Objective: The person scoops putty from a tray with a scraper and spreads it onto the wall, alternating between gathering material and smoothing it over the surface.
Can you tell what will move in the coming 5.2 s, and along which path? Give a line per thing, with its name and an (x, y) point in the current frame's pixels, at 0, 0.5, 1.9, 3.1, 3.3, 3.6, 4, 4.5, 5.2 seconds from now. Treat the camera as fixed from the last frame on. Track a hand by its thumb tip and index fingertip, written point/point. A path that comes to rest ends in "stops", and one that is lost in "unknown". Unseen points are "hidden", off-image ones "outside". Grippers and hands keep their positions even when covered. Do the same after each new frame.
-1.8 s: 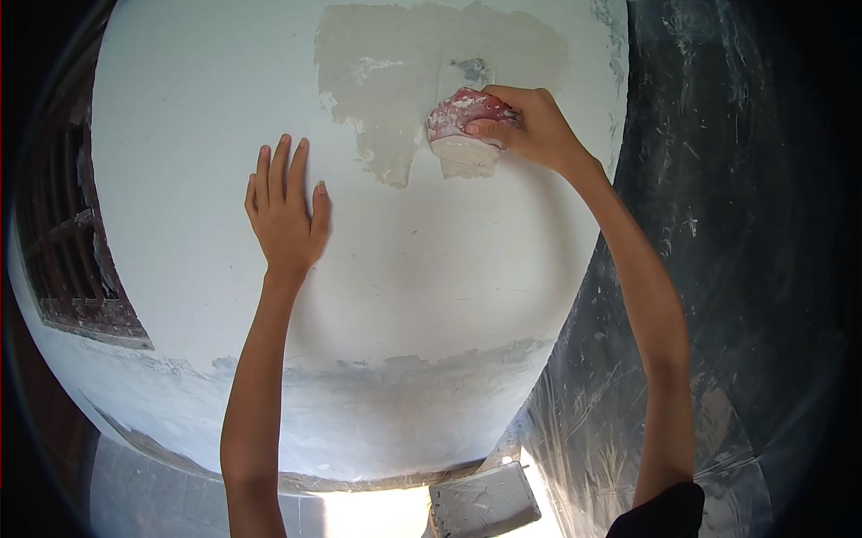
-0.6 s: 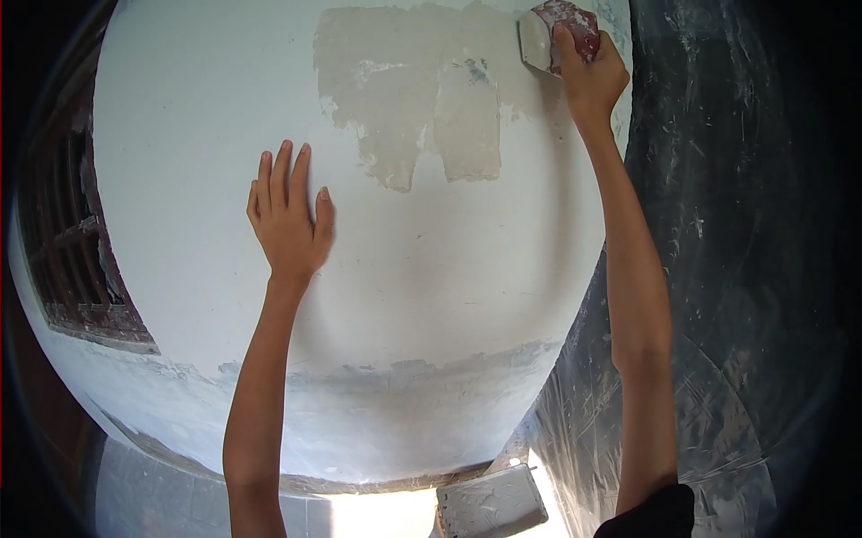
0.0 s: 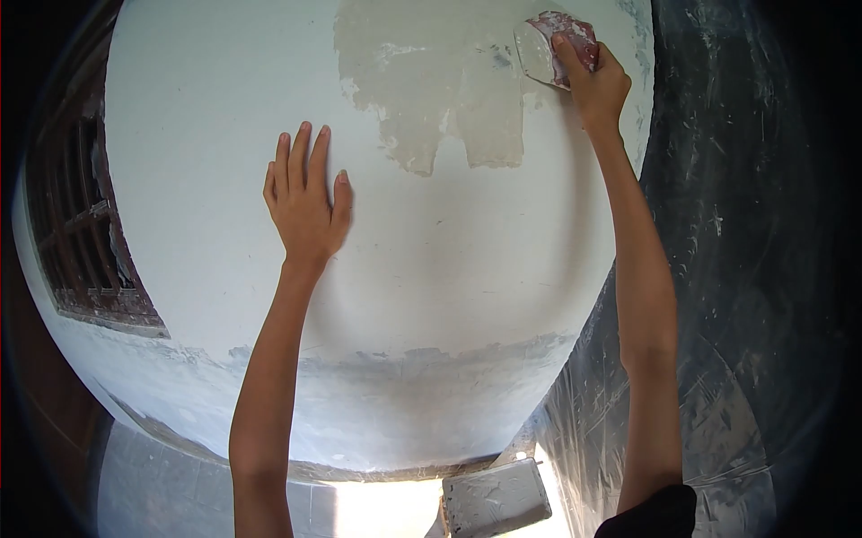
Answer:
red putty scraper: (555, 50) (480, 75) (475, 67) (597, 58) (480, 59) (556, 56) (486, 75) (555, 73) (500, 86)
right hand: (550, 40)/(570, 57) (478, 57)/(508, 84) (472, 52)/(502, 75) (601, 46)/(610, 74) (488, 43)/(512, 70) (558, 44)/(578, 73) (487, 61)/(514, 74) (560, 59)/(565, 58) (500, 72)/(519, 80)

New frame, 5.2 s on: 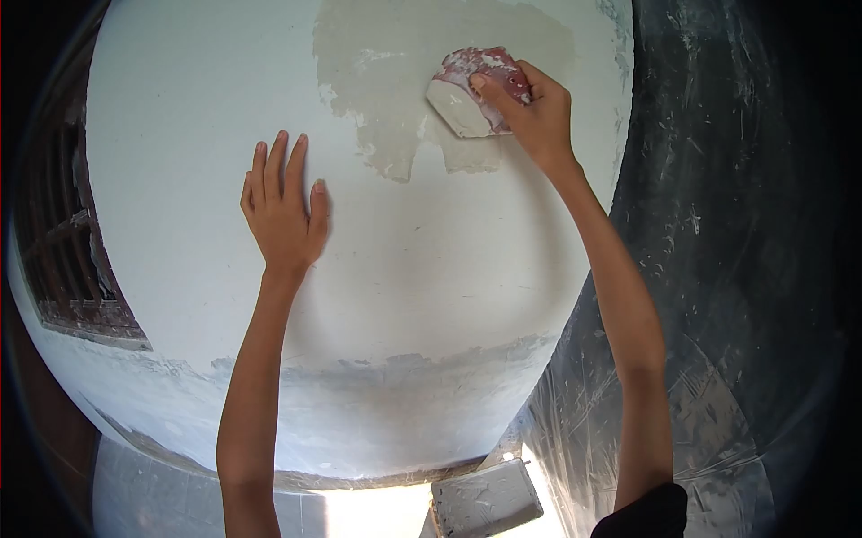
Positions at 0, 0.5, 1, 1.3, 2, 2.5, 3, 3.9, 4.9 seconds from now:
red putty scraper: (477, 91) (557, 35) (548, 69) (509, 83) (455, 61) (536, 53) (567, 96) (553, 99) (492, 427)
right hand: (476, 78)/(495, 85) (559, 20)/(573, 39) (553, 56)/(564, 83) (517, 66)/(523, 81) (458, 43)/(478, 70) (548, 38)/(548, 63) (575, 81)/(576, 103) (569, 82)/(567, 105) (505, 415)/(502, 419)

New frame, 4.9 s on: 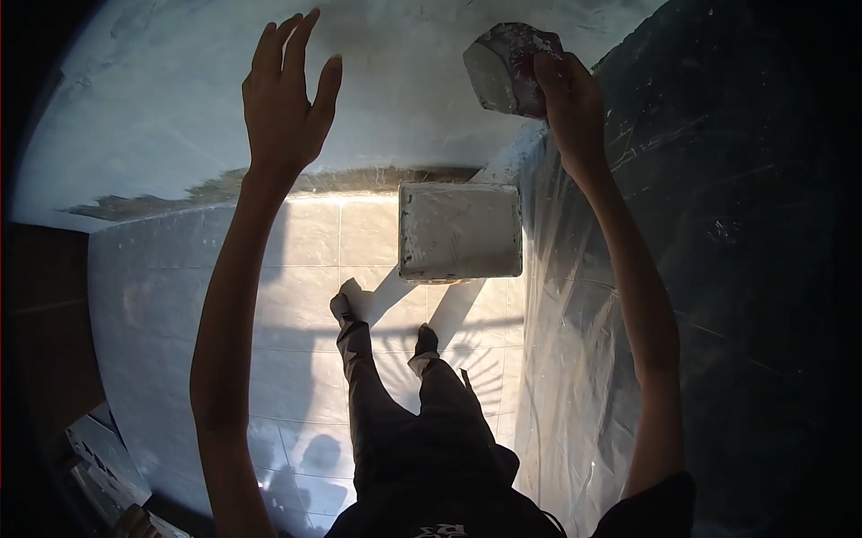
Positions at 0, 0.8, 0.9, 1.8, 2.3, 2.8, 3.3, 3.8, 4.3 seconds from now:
red putty scraper: (512, 70) (469, 229) (467, 228) (457, 265) (457, 278) (457, 278) (462, 260) (463, 173) outside
left hand: (336, 58)/(316, 12) (417, 275)/(397, 243) (423, 279)/(399, 245) (424, 280)/(397, 249) (425, 280)/(396, 251) (425, 280)/(395, 251) (409, 265)/(385, 233) (334, 187)/(307, 153) unknown
right hand: (544, 53)/(534, 67) (474, 226)/(475, 224) (472, 226)/(473, 223) (462, 267)/(457, 265) (464, 282)/(457, 277) (460, 279)/(457, 276) (467, 254)/(466, 248) (471, 154)/(462, 149) unknown

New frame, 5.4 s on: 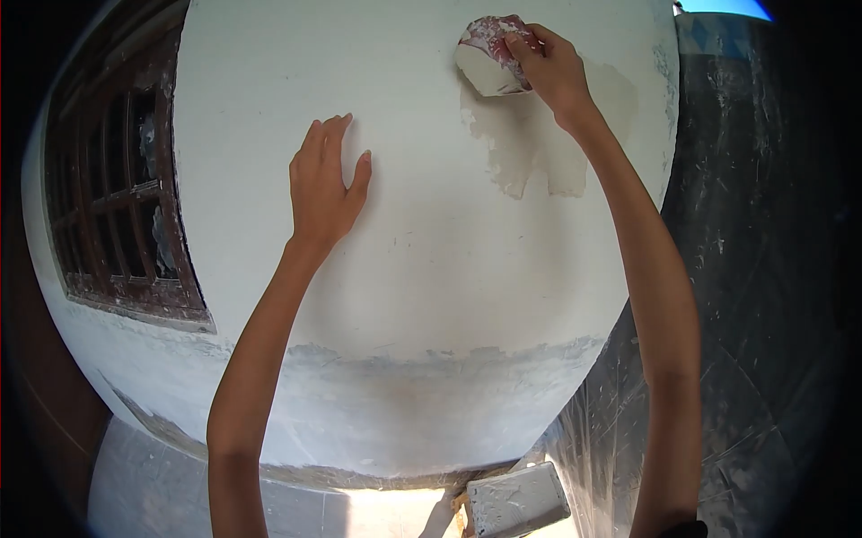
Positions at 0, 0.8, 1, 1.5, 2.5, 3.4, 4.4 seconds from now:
red putty scraper: (496, 56) (439, 59) (436, 66) (434, 115) (456, 73) (507, 52) (471, 55)
right hand: (508, 36)/(507, 42) (447, 76)/(440, 56) (451, 87)/(439, 67) (450, 137)/(437, 115) (459, 61)/(482, 64) (514, 39)/(538, 49) (469, 44)/(492, 46)

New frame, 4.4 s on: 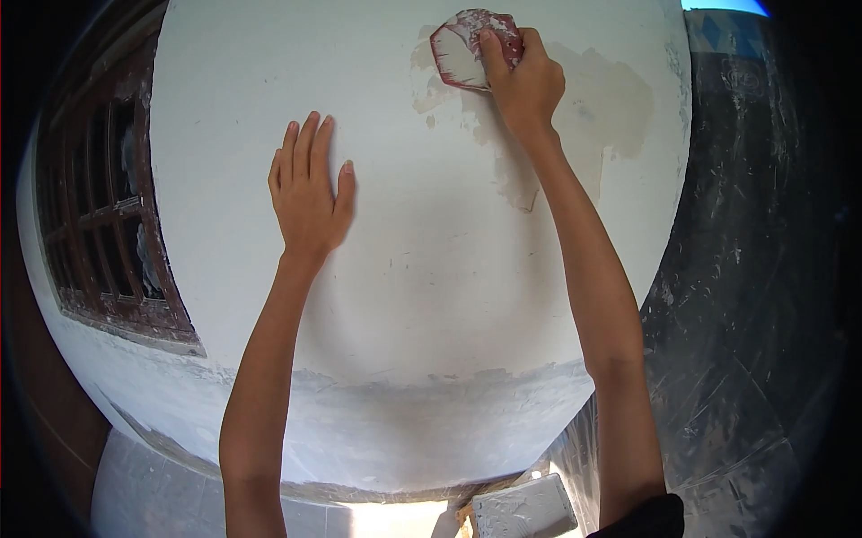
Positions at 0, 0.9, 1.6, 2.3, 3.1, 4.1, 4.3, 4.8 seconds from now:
red putty scraper: (474, 50) (574, 56) (570, 57) (594, 69) (474, 40) (564, 51) (470, 72) (578, 62)
right hand: (472, 36)/(497, 40) (582, 44)/(589, 60) (588, 50)/(595, 64) (610, 61)/(614, 76) (489, 26)/(498, 38) (577, 43)/(580, 59) (491, 55)/(505, 64) (592, 57)/(592, 67)

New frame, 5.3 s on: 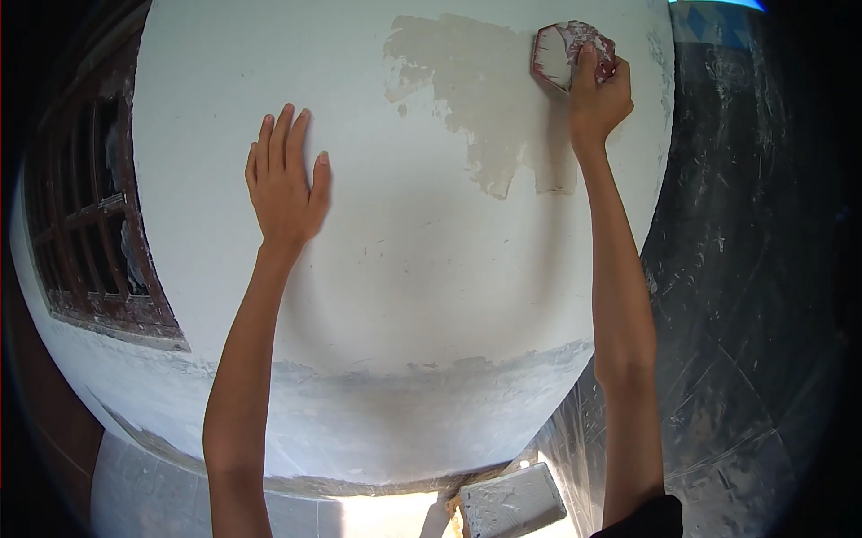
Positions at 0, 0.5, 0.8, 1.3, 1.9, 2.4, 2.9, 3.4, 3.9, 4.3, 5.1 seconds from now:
red putty scraper: (572, 56) (566, 57) (440, 49) (473, 24) (477, 52) (558, 60) (539, 73) (430, 49) (545, 44) (440, 45) (516, 48)
right hand: (575, 44)/(584, 57) (571, 47)/(585, 58) (455, 31)/(475, 38) (490, 8)/(502, 28) (494, 35)/(505, 48) (563, 47)/(574, 60) (552, 65)/(567, 79) (445, 32)/(468, 42) (551, 28)/(563, 54) (455, 26)/(476, 48) (530, 34)/(543, 60)

